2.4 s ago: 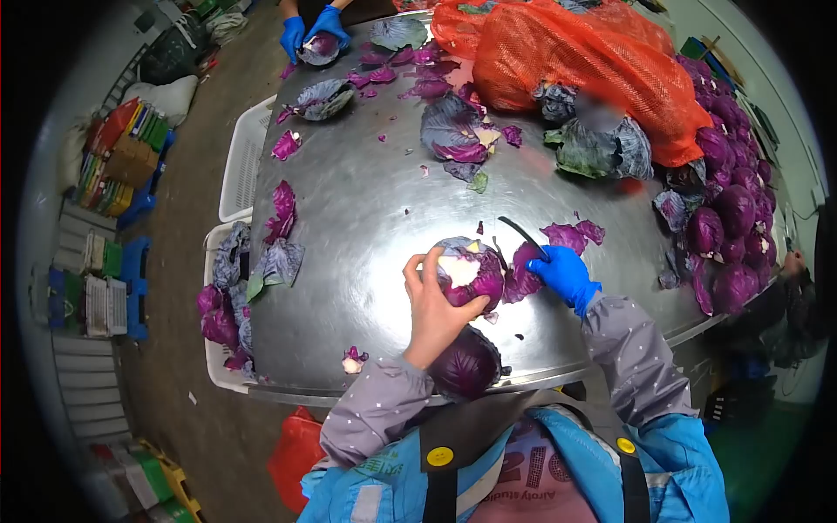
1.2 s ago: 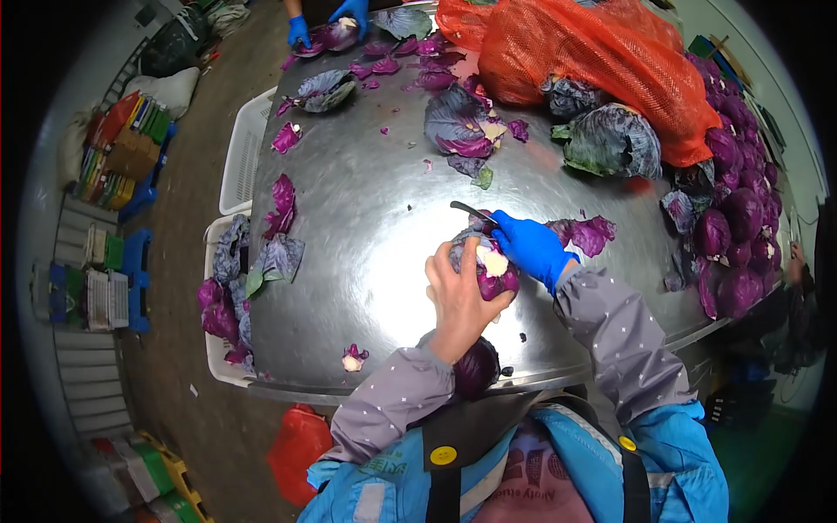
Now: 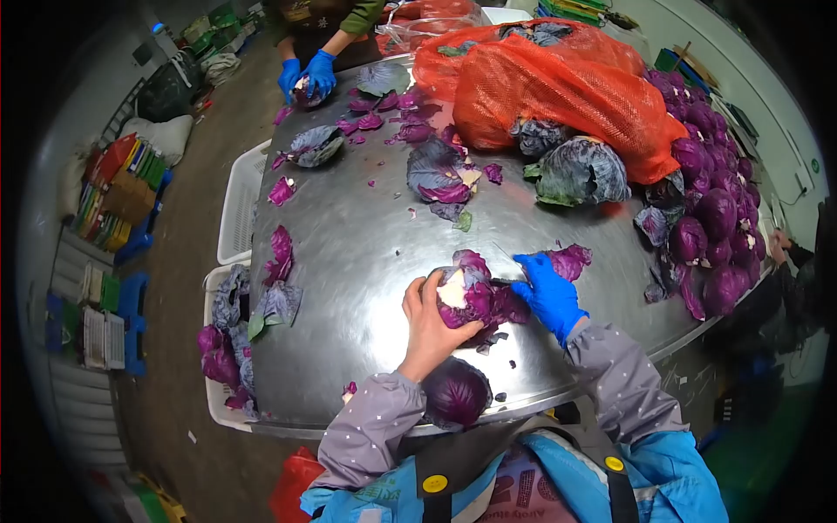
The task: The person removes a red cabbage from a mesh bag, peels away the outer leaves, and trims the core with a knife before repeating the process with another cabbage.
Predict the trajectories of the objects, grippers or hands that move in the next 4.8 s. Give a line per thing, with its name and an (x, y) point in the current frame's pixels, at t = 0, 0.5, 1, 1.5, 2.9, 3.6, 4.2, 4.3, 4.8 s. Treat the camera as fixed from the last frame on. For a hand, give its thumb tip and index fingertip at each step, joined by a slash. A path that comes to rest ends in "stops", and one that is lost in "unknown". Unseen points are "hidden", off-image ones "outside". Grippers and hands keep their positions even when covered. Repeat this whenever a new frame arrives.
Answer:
red cabbage with cut core: (462, 297) (462, 294) (466, 290) (463, 299) (463, 306) (469, 311) (476, 314) (475, 316) (470, 312)
curved knife with black handle: hidden (464, 274) (464, 252) (527, 291) (511, 248) (484, 292) (494, 266) (497, 264) (510, 294)
purple cabbage leaf: hidden hidden hidden (512, 312) (514, 330) hidden hidden hidden hidden
large purple cabbage leaf: hidden hidden hidden hidden (493, 270) (505, 295) (521, 328) stops
left hand: (477, 326)/(438, 273) (483, 317)/(442, 273) (486, 315)/(449, 266) (476, 329)/(432, 281) (472, 341)/(442, 283) (489, 332)/(437, 286) (500, 333)/(458, 287) (499, 337)/(459, 291) (495, 331)/(451, 286)
right hand: (520, 284)/(517, 260) (488, 295)/(469, 267) (481, 271)/(467, 244) (527, 310)/(525, 297) (502, 270)/(505, 268) (513, 316)/(491, 285) (504, 288)/(492, 268) (513, 279)/(508, 268) (546, 310)/(520, 288)

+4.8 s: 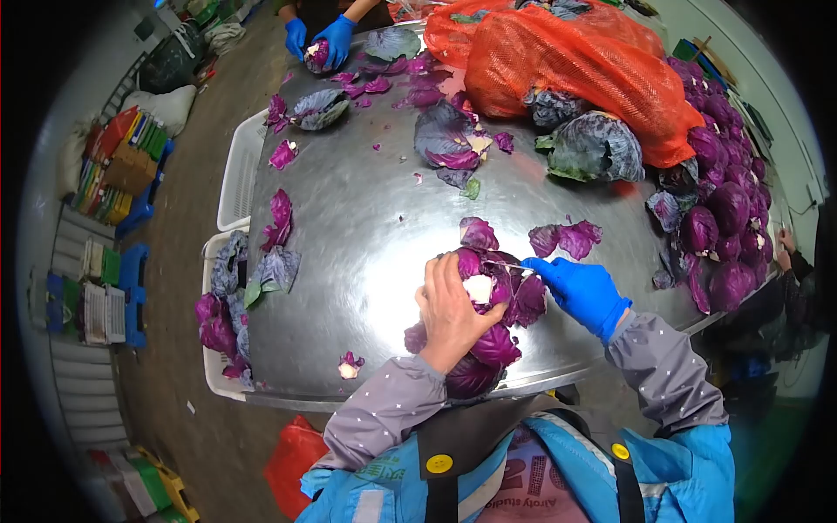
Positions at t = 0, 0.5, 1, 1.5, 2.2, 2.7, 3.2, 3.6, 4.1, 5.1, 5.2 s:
red cabbage with cut core: (475, 284) (478, 296) (465, 289) (462, 293) (433, 321) (422, 328) (424, 338) (420, 333) (422, 334) (418, 339) (417, 338)
curved knife with black handle: (518, 267) (503, 227) (505, 256) (492, 252) (505, 258) (527, 223) (484, 230) (446, 301) (451, 285) (472, 269) (478, 269)
large purple cabbage leaf: (527, 299) (527, 299) hidden hidden (486, 287) (505, 257) (508, 226) stops
dark purple cabbage leaf: hidden hidden hidden hidden hidden (440, 297) (445, 293) (419, 290) (428, 281) (438, 273) (438, 273)
left hand: (500, 305)/(456, 255) (497, 325)/(463, 271) (481, 314)/(433, 267) (472, 322)/(429, 275) (448, 334)/(403, 294) (436, 340)/(386, 300) (438, 356)/(388, 313) (432, 346)/(388, 305) (433, 341)/(389, 302) (451, 360)/(436, 319) (458, 355)/(453, 318)
right hand: (554, 286)/(529, 262) (494, 261)/(496, 235) (492, 276)/(494, 257) (492, 266)/(492, 257) (493, 279)/(495, 275) (521, 246)/(527, 226) (473, 250)/(476, 247) (448, 316)/(456, 314) (460, 302)/(462, 301) (454, 308)/(451, 295) (459, 310)/(458, 307)

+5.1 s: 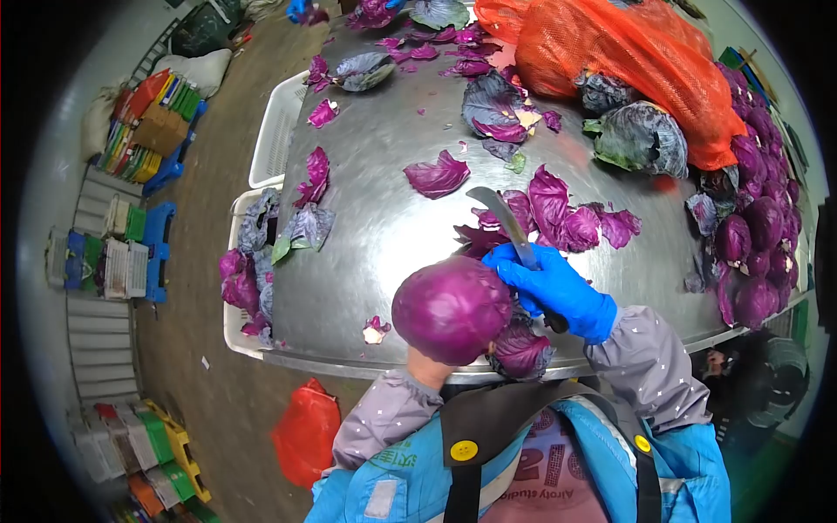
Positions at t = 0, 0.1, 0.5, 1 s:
red cabbage with cut core: (451, 309) (450, 308) (447, 286) (501, 268)
curved knife with black handle: (518, 241) (524, 241) (538, 236) (550, 245)
left hand: (483, 334)/(472, 290) (491, 329)/(491, 290) (498, 329)/(458, 267) (475, 273)/(499, 254)
right hand: (496, 278)/(492, 265) (501, 281)/(499, 279) (514, 268)/(504, 264) (542, 289)/(536, 236)

